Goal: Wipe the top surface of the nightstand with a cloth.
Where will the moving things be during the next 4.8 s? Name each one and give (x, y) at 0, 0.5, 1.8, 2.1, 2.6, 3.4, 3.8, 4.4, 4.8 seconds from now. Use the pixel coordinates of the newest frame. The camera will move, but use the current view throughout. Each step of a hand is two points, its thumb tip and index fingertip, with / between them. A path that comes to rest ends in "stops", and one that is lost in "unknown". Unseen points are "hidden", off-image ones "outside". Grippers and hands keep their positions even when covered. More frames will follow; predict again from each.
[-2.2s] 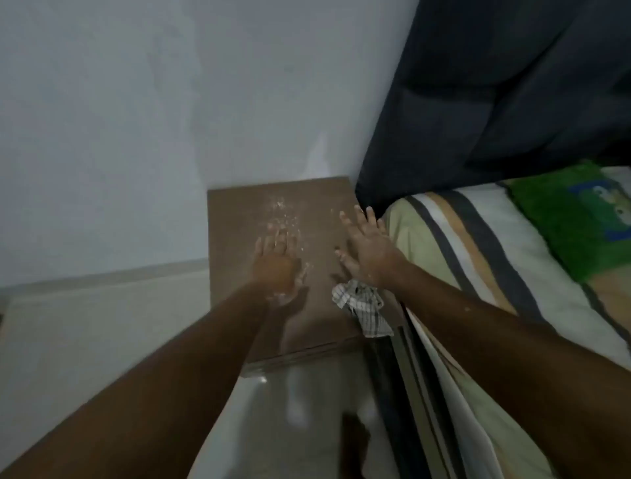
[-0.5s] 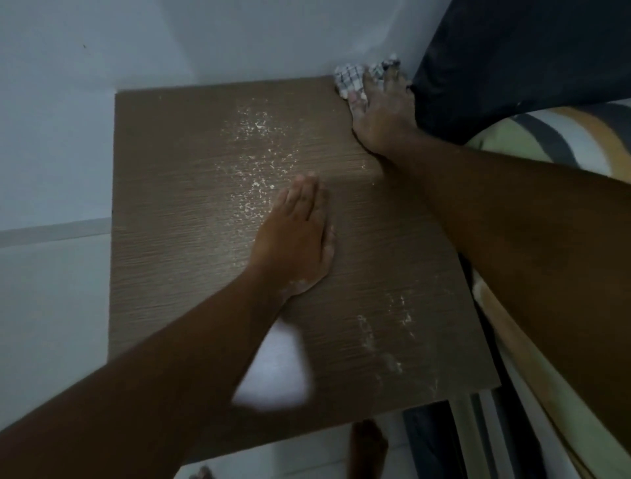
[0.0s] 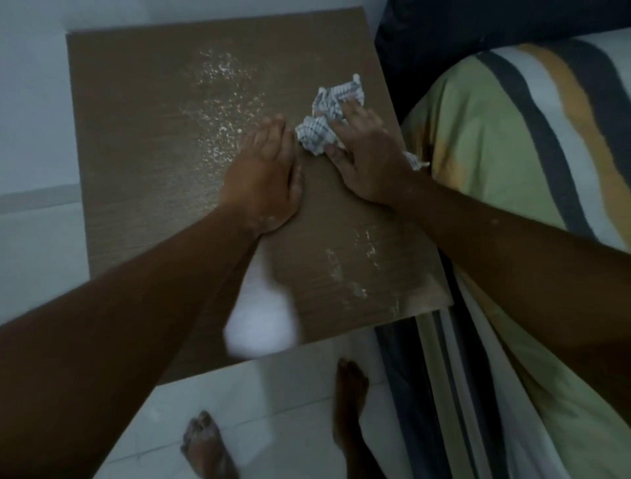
white checkered cloth: (331, 117) (348, 269) (316, 19) (265, 30) (248, 148) (286, 404) (264, 267) (262, 13) (179, 38)
left hand: (299, 165)/(286, 127) (298, 167)/(285, 127) (192, 140)/(178, 109) (191, 141)/(178, 107) (193, 142)/(179, 107) (191, 143)/(176, 108) (166, 126)/(151, 90) stops
right hand: (328, 146)/(329, 115) (352, 297)/(336, 265) (304, 32)/(318, 13) (269, 58)/(274, 31) (257, 183)/(248, 150) (301, 419)/(271, 402) (262, 277)/(244, 256) (256, 36)/(275, 13) (190, 60)/(194, 36)

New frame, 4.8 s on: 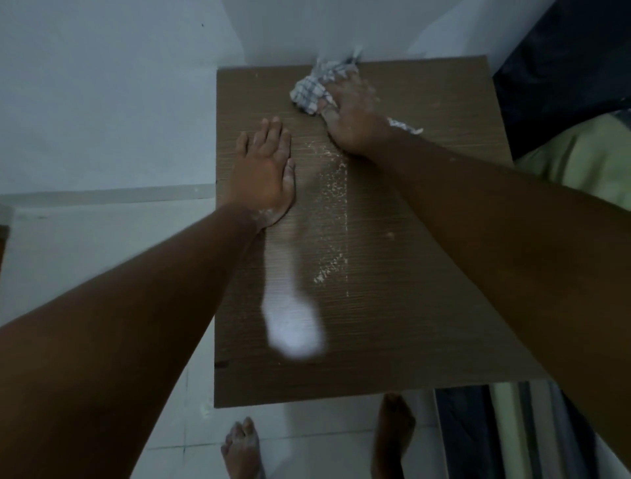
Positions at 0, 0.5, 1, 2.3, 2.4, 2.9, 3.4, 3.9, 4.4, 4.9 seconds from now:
white checkered cloth: (325, 85) (317, 194) (311, 337) (302, 78) (289, 84) (271, 189) (259, 330) (251, 474) (311, 98) (237, 81)
left hand: (290, 160)/(283, 127) (289, 159)/(284, 126) (289, 161)/(284, 128) (242, 162)/(228, 128) (243, 163)/(228, 129) (243, 165)/(228, 129) (245, 162)/(230, 128) (238, 161)/(227, 126) (230, 151)/(232, 128) (223, 151)/(220, 121)
right hand: (321, 101)/(325, 78) (322, 221)/(315, 194) (326, 363)/(299, 337) (297, 94)/(305, 69) (286, 99)/(290, 73) (275, 223)/(270, 190) (272, 362)/(246, 328) (270, 454)/(252, 432) (319, 119)/(313, 96) (239, 103)/(236, 72)

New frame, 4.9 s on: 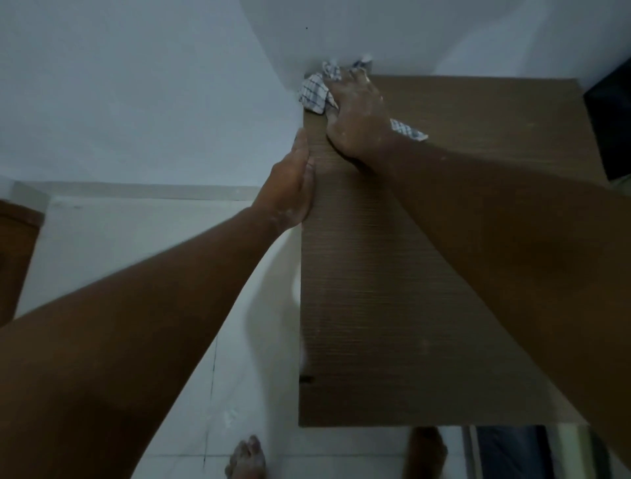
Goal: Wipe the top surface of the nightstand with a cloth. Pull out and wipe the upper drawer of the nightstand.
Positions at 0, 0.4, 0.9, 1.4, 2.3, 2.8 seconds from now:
white checkered cloth: (327, 86) (330, 145) (315, 269) (314, 434) (384, 468) (421, 445)
brown wooden drawer: hidden hidden hidden hidden (448, 430) (400, 417)
left hand: (311, 155)/(307, 124) (306, 159)/(312, 153) (310, 170)/(316, 155) (311, 174)/(314, 166) (294, 406)/(300, 394) (302, 399)/(300, 390)
right hand: (328, 108)/(326, 77) (335, 179)/(329, 148) (329, 300)/(307, 263) (329, 458)/(300, 451) outside/(387, 453) (411, 446)/(439, 451)

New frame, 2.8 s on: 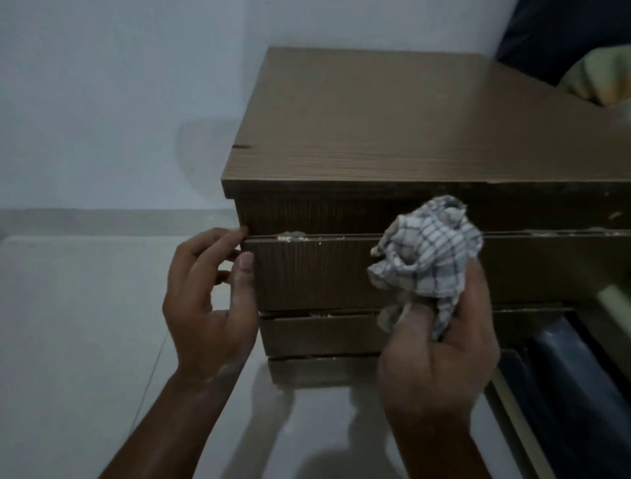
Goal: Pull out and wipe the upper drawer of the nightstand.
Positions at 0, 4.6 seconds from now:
white checkered cloth: (427, 255) outside
brown wooden drawer: (394, 275) (413, 283)
left hand: (243, 256)/(239, 230) (299, 294)/(265, 243)
right hand: (416, 288)/(451, 225) outside

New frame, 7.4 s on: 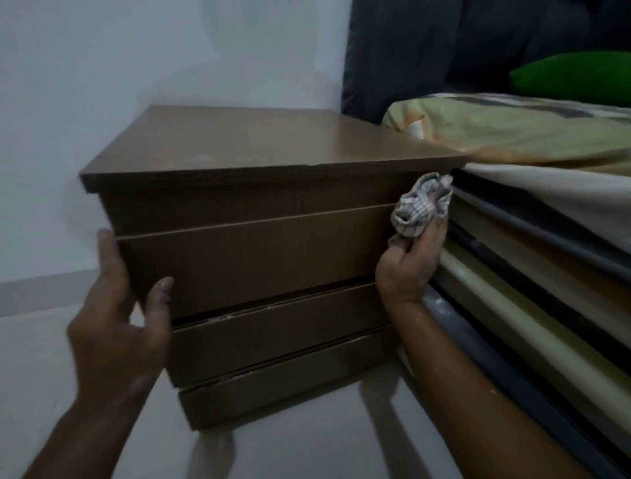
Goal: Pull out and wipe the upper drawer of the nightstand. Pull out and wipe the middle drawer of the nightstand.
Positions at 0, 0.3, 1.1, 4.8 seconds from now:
white checkered cloth: (422, 205) (329, 225) (232, 310) (439, 266)
brown wooden drawer: (286, 331) (286, 331) (307, 355) (297, 353)
left hand: (164, 279)/(103, 231) (93, 306)/(95, 296) (164, 370)/(160, 356) (165, 376)/(142, 344)
right hand: (402, 234)/(430, 203) (316, 253)/(333, 217) (242, 322)/(235, 284) (450, 271)/(444, 260)

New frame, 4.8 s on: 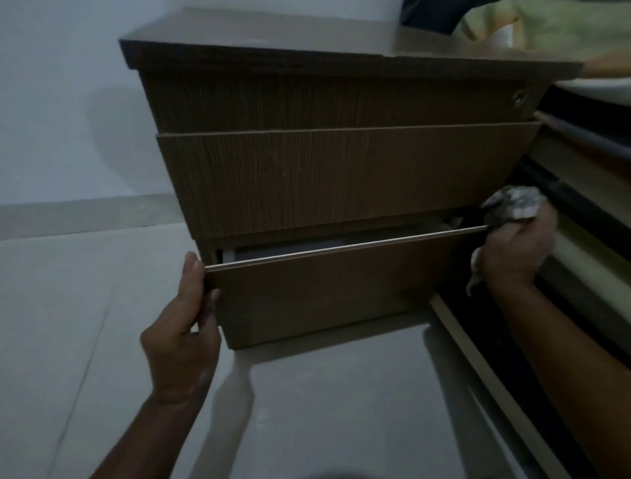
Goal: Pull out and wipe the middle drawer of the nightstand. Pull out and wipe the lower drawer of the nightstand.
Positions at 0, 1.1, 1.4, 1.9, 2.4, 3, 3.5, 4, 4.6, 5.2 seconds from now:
white checkered cloth: (511, 207) (269, 267) (343, 254) (471, 230) (345, 250) (330, 262) (449, 240) (443, 248) (354, 294) (290, 311)
brown wooden drawer: (345, 283) (337, 259) (333, 261) (335, 261) (337, 262) (338, 260) (328, 263) (337, 266) stops
brown wooden drawer: hidden (318, 312) (318, 312) (318, 312) (318, 312) (318, 312) (318, 312) (318, 312) (325, 322) (336, 334)
left hand: (213, 290)/(192, 255) (203, 294)/(194, 242) (205, 298)/(197, 243) (206, 300)/(185, 248) (213, 280)/(200, 247) (218, 304)/(211, 251) (207, 310)/(210, 252) (203, 309)/(199, 300) (234, 326)/(220, 314) (220, 359)/(216, 318)
right hand: (525, 214)/(518, 201) (246, 277)/(228, 250) (313, 269)/(311, 237) (456, 240)/(484, 219) (318, 273)/(341, 225) (299, 283)/(302, 243) (431, 246)/(466, 221) (435, 264)/(456, 242) (355, 308)/(365, 273) (269, 332)/(256, 292)

